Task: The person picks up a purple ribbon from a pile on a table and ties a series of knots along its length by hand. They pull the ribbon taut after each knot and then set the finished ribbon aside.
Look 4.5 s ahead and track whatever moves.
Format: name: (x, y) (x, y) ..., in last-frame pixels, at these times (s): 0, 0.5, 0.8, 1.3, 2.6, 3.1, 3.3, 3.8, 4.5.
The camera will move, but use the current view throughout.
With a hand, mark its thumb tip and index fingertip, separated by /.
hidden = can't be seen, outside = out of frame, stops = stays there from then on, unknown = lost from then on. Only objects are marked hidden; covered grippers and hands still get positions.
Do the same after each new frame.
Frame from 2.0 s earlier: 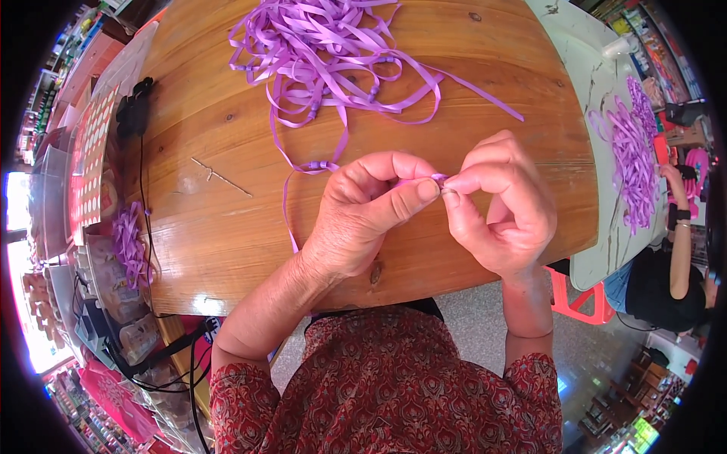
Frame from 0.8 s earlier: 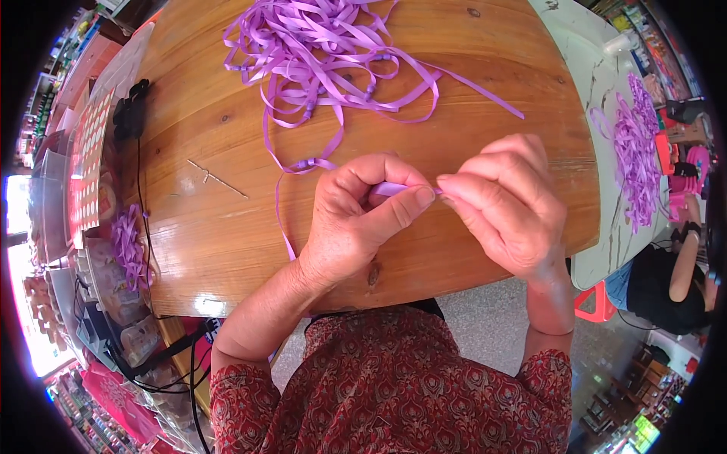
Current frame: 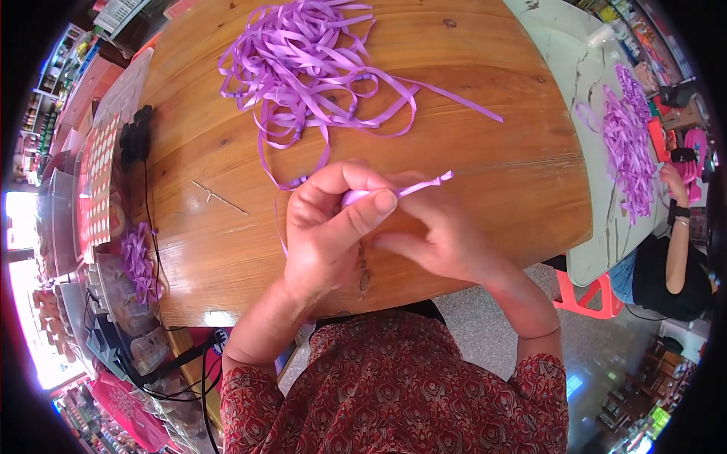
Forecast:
purple ribbon with clasp beads: (294, 183) (332, 255) (339, 250) (334, 203) stops
left hand: (387, 200)/(382, 192) (236, 209)/(249, 201) (209, 185)/(217, 183) (196, 161)/(191, 153) (431, 226)/(434, 224) (429, 227)/(430, 222) (434, 228)/(438, 217) (432, 226)/(437, 216) (420, 218)/(423, 215)
right hand: (376, 228)/(380, 190) (408, 269)/(395, 254) (430, 273)/(420, 251) (539, 220)/(533, 209) (465, 222)/(464, 202) (453, 256)/(454, 244) (468, 247)/(455, 237) (449, 227)/(445, 195) (431, 224)/(428, 203)

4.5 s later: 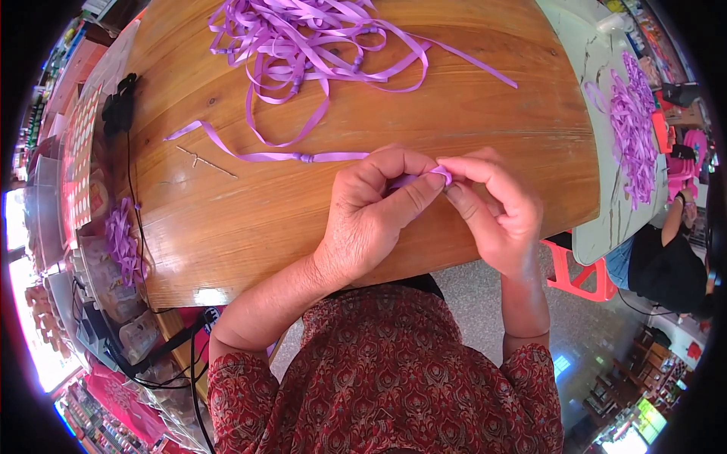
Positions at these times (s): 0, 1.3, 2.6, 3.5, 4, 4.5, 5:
purple ribbon with clasp beads: (336, 157) (331, 157) (326, 158) (331, 159) (333, 161) (336, 163) (449, 156)
left hand: (435, 180)/(437, 177) (443, 186)/(442, 178) (434, 173)/(440, 168) (436, 182)/(437, 176) (451, 207)/(453, 200) (296, 169)/(296, 144) (312, 185)/(314, 167)
right hand: (446, 188)/(445, 163) (464, 169)/(460, 166) (454, 174)/(465, 170) (448, 188)/(449, 150) (492, 193)/(498, 184) (506, 140)/(504, 110) (345, 194)/(324, 163)

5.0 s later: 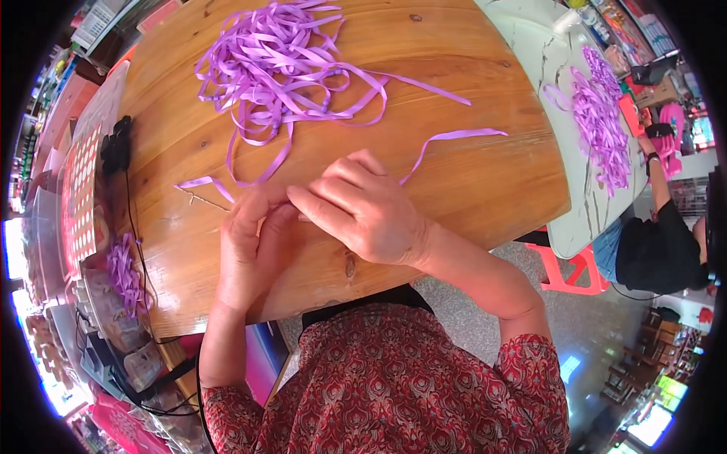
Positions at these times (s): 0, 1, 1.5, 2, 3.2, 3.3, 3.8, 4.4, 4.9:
purple ribbon with clasp beads: (409, 176) (536, 162) (576, 194) (441, 131) (308, 189) (310, 190) (349, 198) (418, 173) (393, 177)
left hand: (295, 213)/(295, 197) (229, 197)/(229, 186) (462, 250)/(475, 240) (252, 156)/(268, 146) (68, 236)/(74, 225) (69, 240)/(75, 230) (152, 181)/(136, 152) (388, 201)/(398, 188) (366, 197)/(374, 187)
right hand: (323, 218)/(303, 193) (552, 168)/(543, 154) (653, 166)/(634, 120) (546, 158)/(539, 140) (539, 180)/(539, 177) (538, 180)/(538, 177) (524, 175)/(525, 160) (449, 194)/(458, 178) (411, 192)/(414, 156)

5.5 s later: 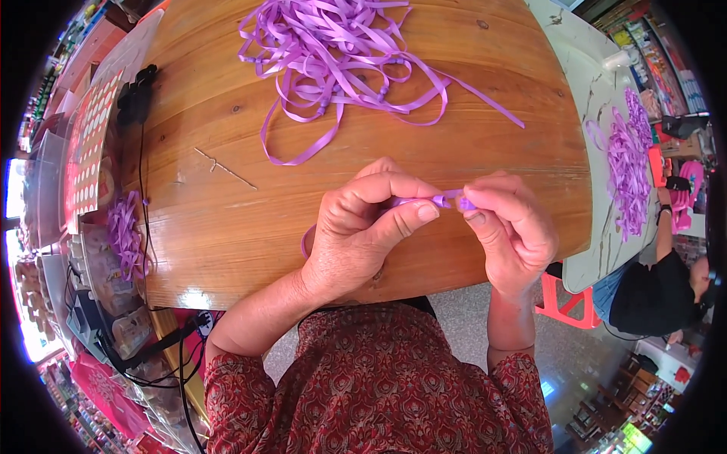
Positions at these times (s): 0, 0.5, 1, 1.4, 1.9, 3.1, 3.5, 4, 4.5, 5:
purple ribbon with clasp beads: (445, 195) (442, 204) (447, 199) (435, 202) (434, 204) (427, 205) (423, 195) (392, 205) (388, 203) (427, 198)
left hand: (428, 214)/(437, 199) (435, 216)/(441, 199) (436, 223)/(445, 208) (438, 231)/(446, 219) (439, 238)/(442, 230) (442, 237)/(442, 227) (442, 235)/(444, 229) (451, 259)/(447, 255) (449, 249)/(449, 246) (427, 209)/(452, 225)
right hand: (461, 210)/(470, 190) (456, 211)/(463, 195) (449, 220)/(460, 202) (454, 225)/(463, 210) (446, 238)/(460, 222) (456, 238)/(464, 211) (461, 233)/(465, 204) (454, 248)/(470, 234) (455, 252)/(465, 233) (449, 242)/(457, 200)

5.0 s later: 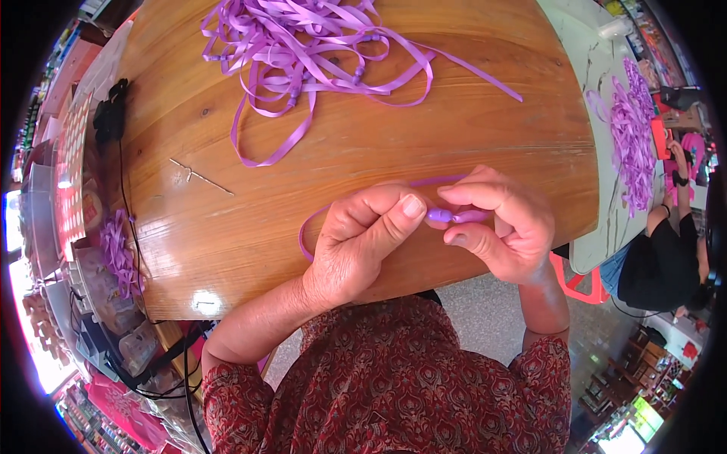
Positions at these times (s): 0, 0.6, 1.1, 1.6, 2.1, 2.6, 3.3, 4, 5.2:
purple ribbon with clasp beads: (418, 184) (403, 189) (608, 168) stops
purple ribbon with clasp beads: hidden hidden hidden (409, 48) (409, 6) (409, 145) (386, 163) (297, 158) (273, 136)
left hand: (414, 204)/(445, 218) (369, 172)/(367, 150) (388, 168)/(393, 156) (409, 177)/(415, 168) (415, 174)/(417, 162) (408, 189)/(357, 103) (355, 143)/(363, 108) (396, 174)/(399, 170) (411, 174)/(409, 164)
right hand: (443, 238)/(448, 190) (485, 211)/(490, 194) (686, 158)/(697, 150) (431, 60)/(429, 43) (467, 15)/(454, 11) (556, 225)/(540, 212) (484, 198)/(482, 183) (471, 163)/(469, 142) (439, 218)/(425, 206)

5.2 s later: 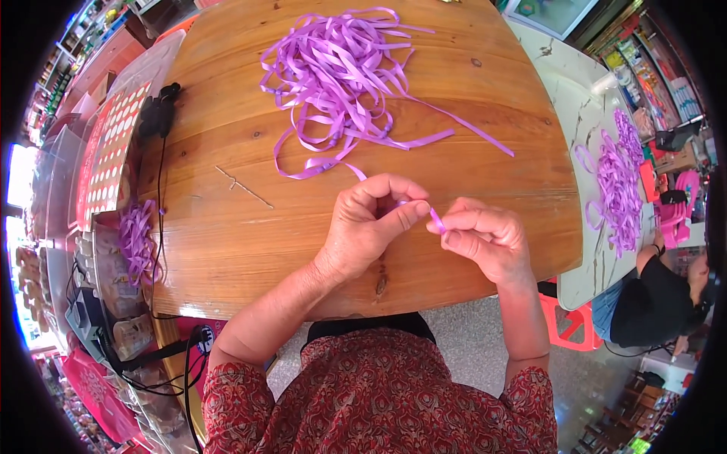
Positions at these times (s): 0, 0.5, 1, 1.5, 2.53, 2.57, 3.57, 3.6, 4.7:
left hand: (424, 206)/(424, 199) (424, 207)/(422, 197) (412, 200)/(418, 201) (424, 219)/(425, 215) (420, 212)/(422, 204) (418, 212)/(421, 203) (419, 215)/(422, 207) stops
right hand: (444, 242)/(434, 230) (432, 201)/(423, 182) (425, 214)/(422, 196) (443, 220)/(433, 194) (440, 208)/(436, 207) (438, 209)/(435, 206) (437, 212)/(440, 207) (437, 212)/(441, 208) (446, 211)/(449, 209)

